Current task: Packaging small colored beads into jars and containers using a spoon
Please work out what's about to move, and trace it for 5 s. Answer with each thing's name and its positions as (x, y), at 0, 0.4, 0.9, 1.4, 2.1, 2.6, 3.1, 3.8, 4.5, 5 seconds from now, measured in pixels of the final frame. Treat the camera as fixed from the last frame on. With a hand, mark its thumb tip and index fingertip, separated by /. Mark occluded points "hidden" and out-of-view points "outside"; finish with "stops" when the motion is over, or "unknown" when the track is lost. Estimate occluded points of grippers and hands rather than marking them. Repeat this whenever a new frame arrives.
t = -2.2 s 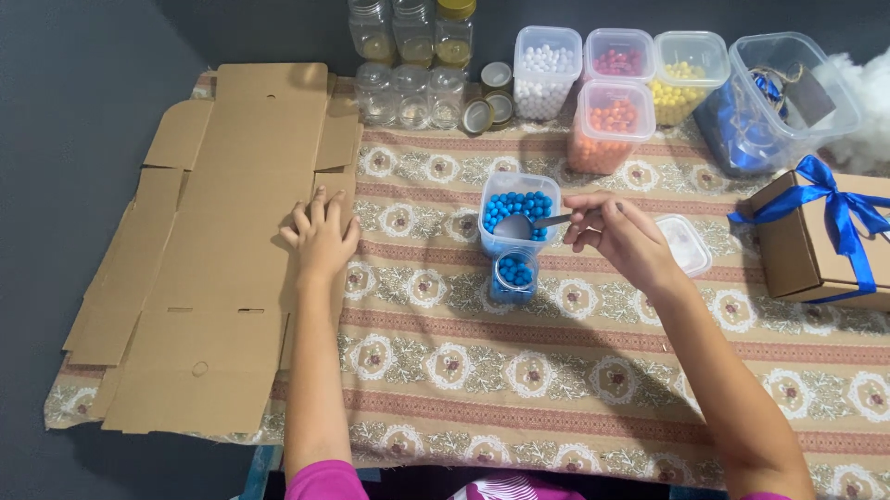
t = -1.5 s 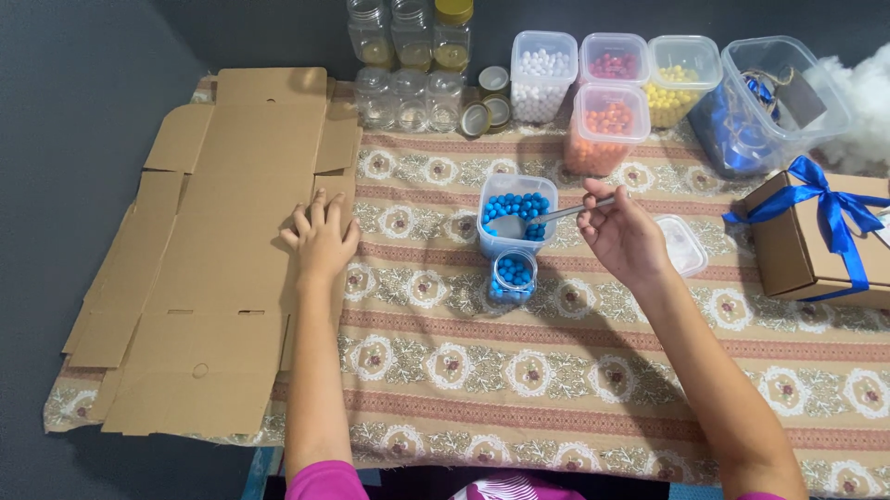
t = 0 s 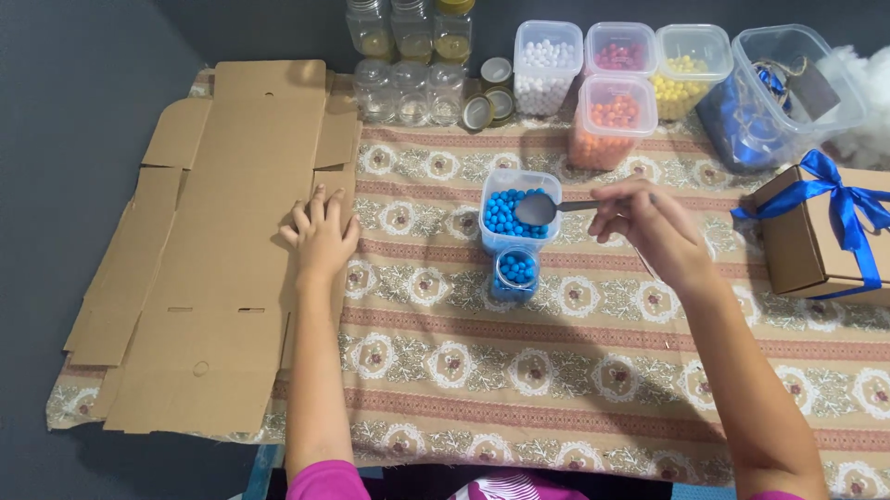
metal spoon: (570, 207) (545, 211) (549, 212) (578, 207) (574, 208) (542, 215) (556, 211) (583, 222) (539, 222) (547, 215)
right hand: (645, 199)/(597, 194) (613, 187)/(574, 186) (635, 181)/(600, 178) (684, 177)/(645, 177) (668, 192)/(624, 186) (616, 193)/(574, 189) (647, 184)/(612, 179) (689, 200)/(649, 197) (614, 204)/(574, 200) (635, 188)/(601, 182)

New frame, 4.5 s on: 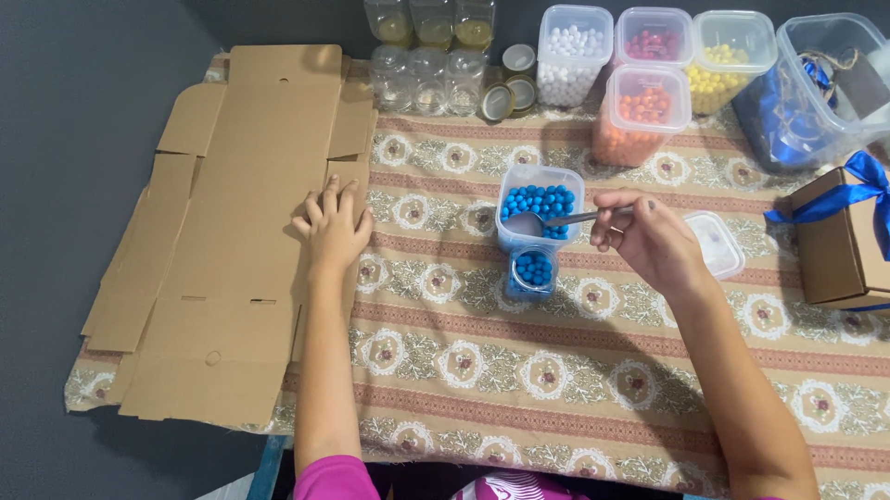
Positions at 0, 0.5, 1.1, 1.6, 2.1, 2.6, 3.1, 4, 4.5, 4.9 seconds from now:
metal spoon: (560, 221) (568, 213) (605, 212) (600, 200) (564, 212) (571, 212) (571, 208) (622, 228) (600, 195) (569, 204)
right hand: (642, 205)/(599, 200) (664, 187)/(627, 181) (726, 182)/(685, 182) (679, 201)/(637, 196) (636, 189)/(599, 181) (642, 184)/(601, 178) (653, 170)/(610, 179) (714, 188)/(669, 215) (656, 206)/(623, 209) (642, 185)/(606, 193)

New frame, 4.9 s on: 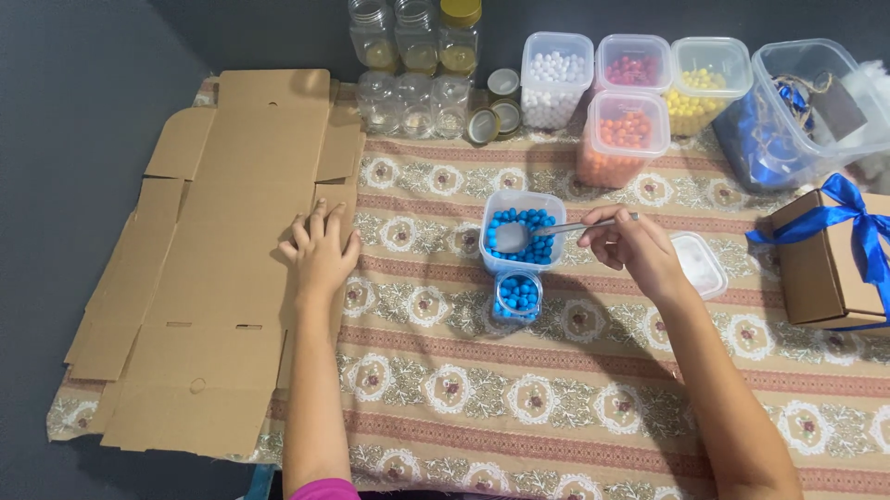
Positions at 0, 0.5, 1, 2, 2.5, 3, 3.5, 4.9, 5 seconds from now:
metal spoon: (551, 231) (555, 237) (583, 227) (553, 224) (556, 240) (571, 225) (603, 251) (536, 222) (539, 222)
right hand: (621, 212)/(587, 219) (638, 206)/(599, 216) (679, 192)/(634, 201) (613, 233)/(581, 227) (645, 215)/(602, 223) (663, 195)/(621, 201) (701, 210)/(657, 231) (597, 209)/(569, 217) (602, 216)/(573, 222)

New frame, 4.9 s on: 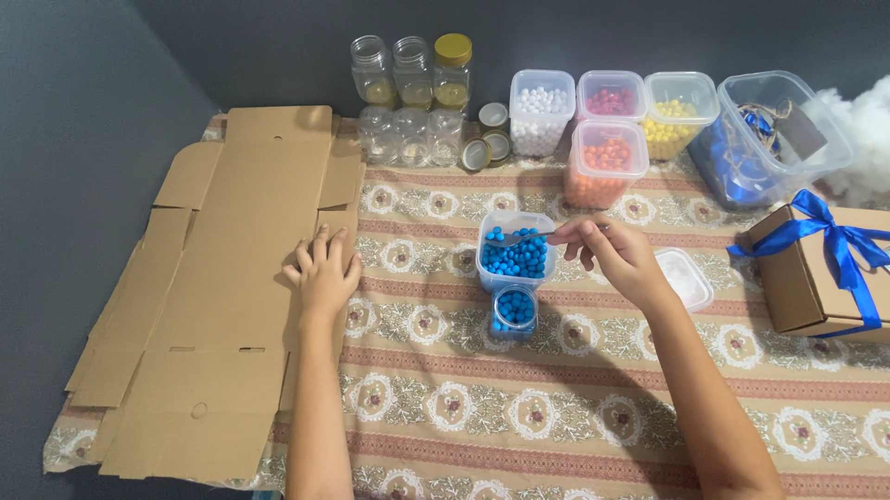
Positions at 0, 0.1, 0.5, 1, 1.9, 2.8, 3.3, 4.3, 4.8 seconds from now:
metal spoon: (528, 237) (531, 238) (546, 242) (590, 277) (547, 254) (542, 245) (569, 247) (539, 255) (545, 256)
right hand: (583, 224)/(559, 233) (589, 230)/(562, 237) (612, 240)/(582, 238) (682, 274)/(644, 278) (576, 282)/(564, 277) (612, 237)/(584, 240) (649, 240)/(626, 245) (594, 265)/(566, 267) (617, 254)/(588, 253)

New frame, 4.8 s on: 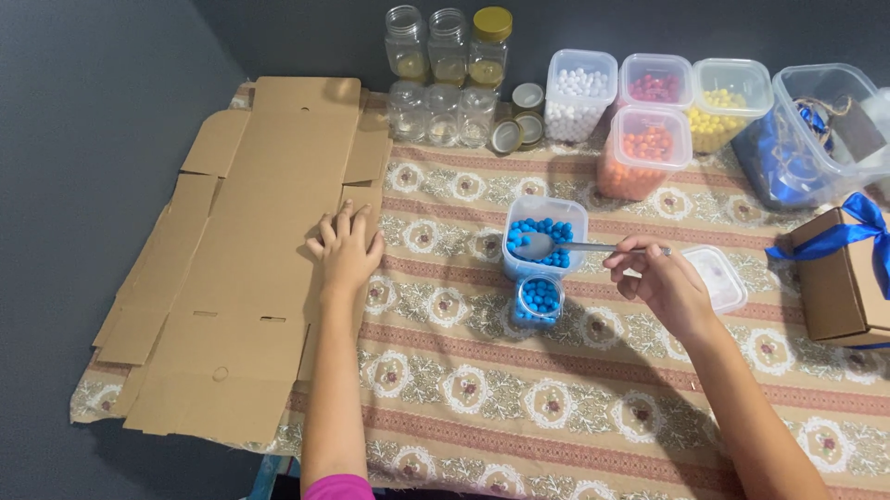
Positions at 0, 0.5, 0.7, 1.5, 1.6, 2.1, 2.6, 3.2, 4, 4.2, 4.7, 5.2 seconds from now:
metal spoon: (573, 247) (607, 239) (624, 254) (602, 298) (582, 289) (564, 280) (566, 237) (580, 237) (607, 258) (600, 227) (567, 249) (579, 245)
right hand: (651, 251)/(620, 247) (697, 245)/(667, 244) (728, 259)/(691, 259) (686, 273)/(651, 286) (637, 259)/(610, 279) (606, 258)/(589, 272) (633, 224)/(600, 236) (670, 223)/(632, 231) (728, 265)/(680, 267) (679, 250)/(635, 251) (643, 251)/(607, 260) (677, 230)/(640, 239)

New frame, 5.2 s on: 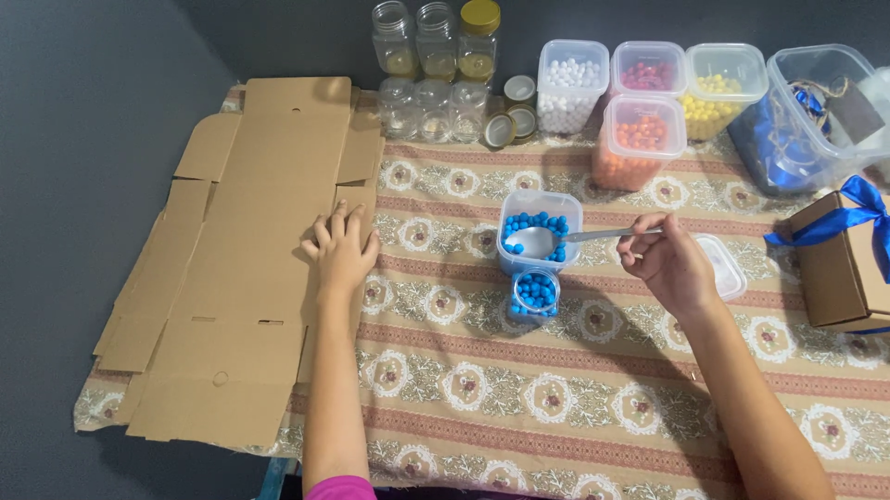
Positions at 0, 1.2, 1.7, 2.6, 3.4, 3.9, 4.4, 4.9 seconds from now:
metal spoon: (576, 237) (578, 239) (607, 245) (629, 314) (603, 265) (573, 239) (576, 240) (613, 248)
left hand: (373, 236)/(362, 211) (374, 235)/(362, 211) (374, 236)/(362, 210) (368, 246)/(348, 221) (363, 286)/(354, 256) (378, 237)/(361, 220) (408, 231)/(402, 209) (409, 232)/(401, 208)
right hand: (674, 219)/(637, 229) (673, 233)/(634, 235) (717, 244)/(676, 242) (725, 323)/(677, 316) (669, 289)/(627, 280) (659, 231)/(619, 237) (666, 228)/(628, 235) (719, 226)/(675, 240)

